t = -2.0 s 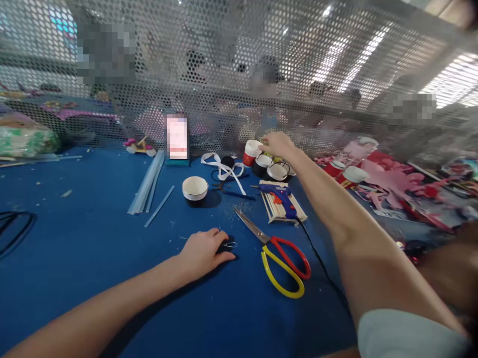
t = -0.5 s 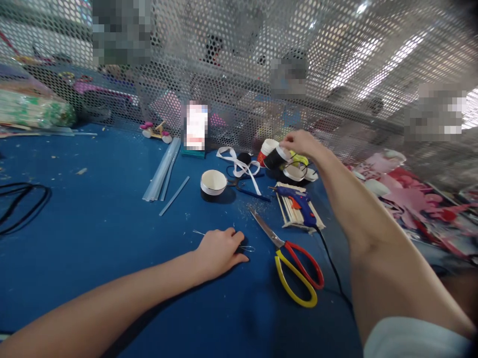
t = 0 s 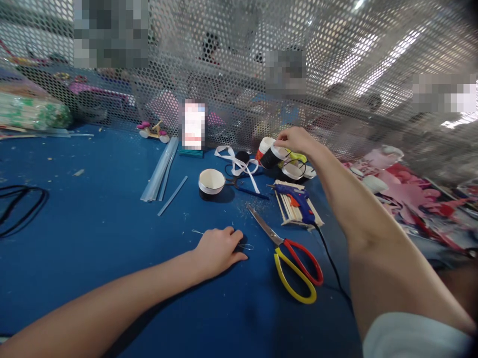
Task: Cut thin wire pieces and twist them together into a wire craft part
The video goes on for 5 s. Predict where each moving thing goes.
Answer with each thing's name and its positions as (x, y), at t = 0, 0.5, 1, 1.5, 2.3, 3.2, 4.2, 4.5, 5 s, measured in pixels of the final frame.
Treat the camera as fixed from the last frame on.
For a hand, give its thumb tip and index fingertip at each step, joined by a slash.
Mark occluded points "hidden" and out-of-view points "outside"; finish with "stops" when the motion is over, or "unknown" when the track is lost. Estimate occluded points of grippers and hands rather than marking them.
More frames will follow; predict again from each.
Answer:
thin silver wire: (243, 246) (243, 246) (243, 246) (243, 246) (262, 266) (266, 278) (265, 286) (264, 284) (242, 244)
left hand: (248, 258)/(241, 239) (247, 257)/(241, 239) (247, 257)/(241, 239) (247, 257)/(241, 239) (267, 267)/(252, 260) (266, 279)/(257, 280) (267, 283)/(256, 295) (266, 281)/(257, 293) (237, 249)/(235, 251)
right hand: (275, 143)/(276, 144) (271, 152)/(277, 149) (273, 143)/(279, 147) unknown

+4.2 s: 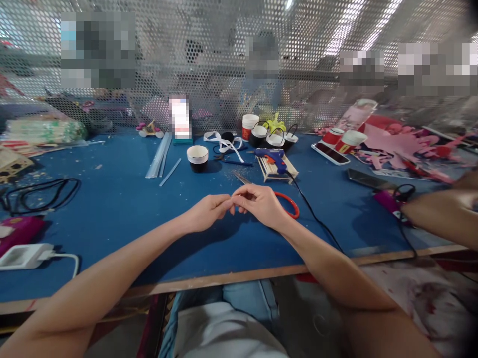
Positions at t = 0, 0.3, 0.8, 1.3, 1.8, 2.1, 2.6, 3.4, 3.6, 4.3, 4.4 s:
blue-handled pliers: (227, 159) (227, 159) (227, 159) (219, 156) (231, 118) (235, 161) (246, 171) (238, 189) stops
thin silver wire: (231, 200) (231, 200) (218, 183) (207, 181) (203, 168) (221, 184) (226, 189) (224, 183) stops
left hand: (234, 200)/(231, 214) (234, 200)/(232, 214) (215, 188)/(216, 193) (206, 184)/(208, 188) (201, 173)/(205, 177) (223, 188)/(220, 188) (230, 195)/(225, 198) (223, 187)/(230, 188) stops
right hand: (232, 199)/(232, 201) (233, 197)/(232, 200) (228, 164)/(229, 167) (219, 163)/(221, 158) (237, 124)/(238, 132) (243, 162)/(247, 175) (240, 180)/(230, 175) (238, 201)/(235, 184) stops

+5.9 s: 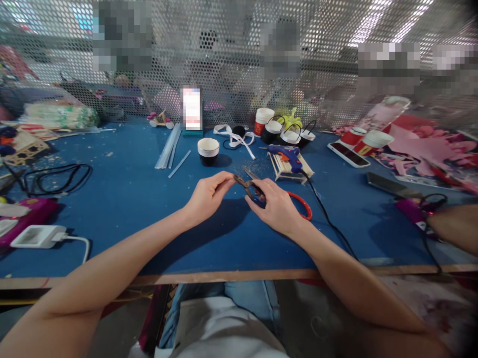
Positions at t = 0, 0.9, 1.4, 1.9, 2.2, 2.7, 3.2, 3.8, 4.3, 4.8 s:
right hand: (249, 199)/(248, 185) (249, 200)/(248, 186) (248, 199)/(247, 186) (247, 199)/(247, 187) (246, 200)/(248, 186) (246, 201)/(246, 188) (247, 201)/(246, 191) (246, 201)/(245, 190) (245, 202)/(246, 188) (245, 202)/(246, 196)

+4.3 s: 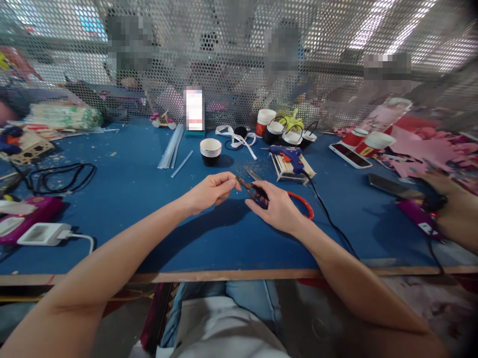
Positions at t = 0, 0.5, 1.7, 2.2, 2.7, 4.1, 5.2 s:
thin silver wire: (237, 179) (235, 179) (238, 179) (234, 182) (234, 184) (228, 196) (227, 195)
left hand: (239, 180)/(237, 191) (237, 183)/(239, 192) (244, 184)/(242, 191) (241, 188)/(239, 195) (240, 188)/(240, 195) (233, 190)/(238, 194) (238, 192)/(237, 190)
right hand: (247, 202)/(249, 188) (248, 202)/(249, 196) (251, 203)/(252, 192) (247, 206)/(247, 194) (247, 205)/(246, 196) stops

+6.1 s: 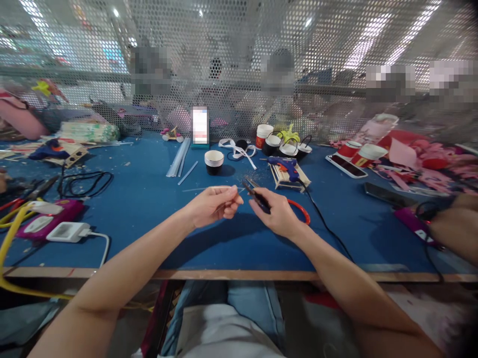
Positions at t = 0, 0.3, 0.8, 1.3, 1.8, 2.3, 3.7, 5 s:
left hand: (238, 190)/(239, 204) (238, 193)/(239, 186) (244, 189)/(233, 195) (239, 195)/(241, 189) (241, 189)/(234, 198) (241, 191)/(237, 193) (231, 191)/(235, 186) (237, 191)/(234, 193)

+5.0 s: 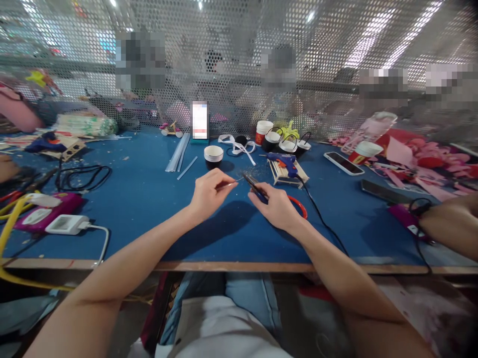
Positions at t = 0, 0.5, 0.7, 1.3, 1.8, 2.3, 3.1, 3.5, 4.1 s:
left hand: (236, 184)/(233, 186) (236, 181)/(231, 185) (240, 183)/(234, 187) (236, 188)/(242, 182) (240, 183)/(238, 184) (236, 187)/(238, 183) (236, 185)/(237, 190) (240, 186)/(237, 187) (233, 186)/(235, 184)

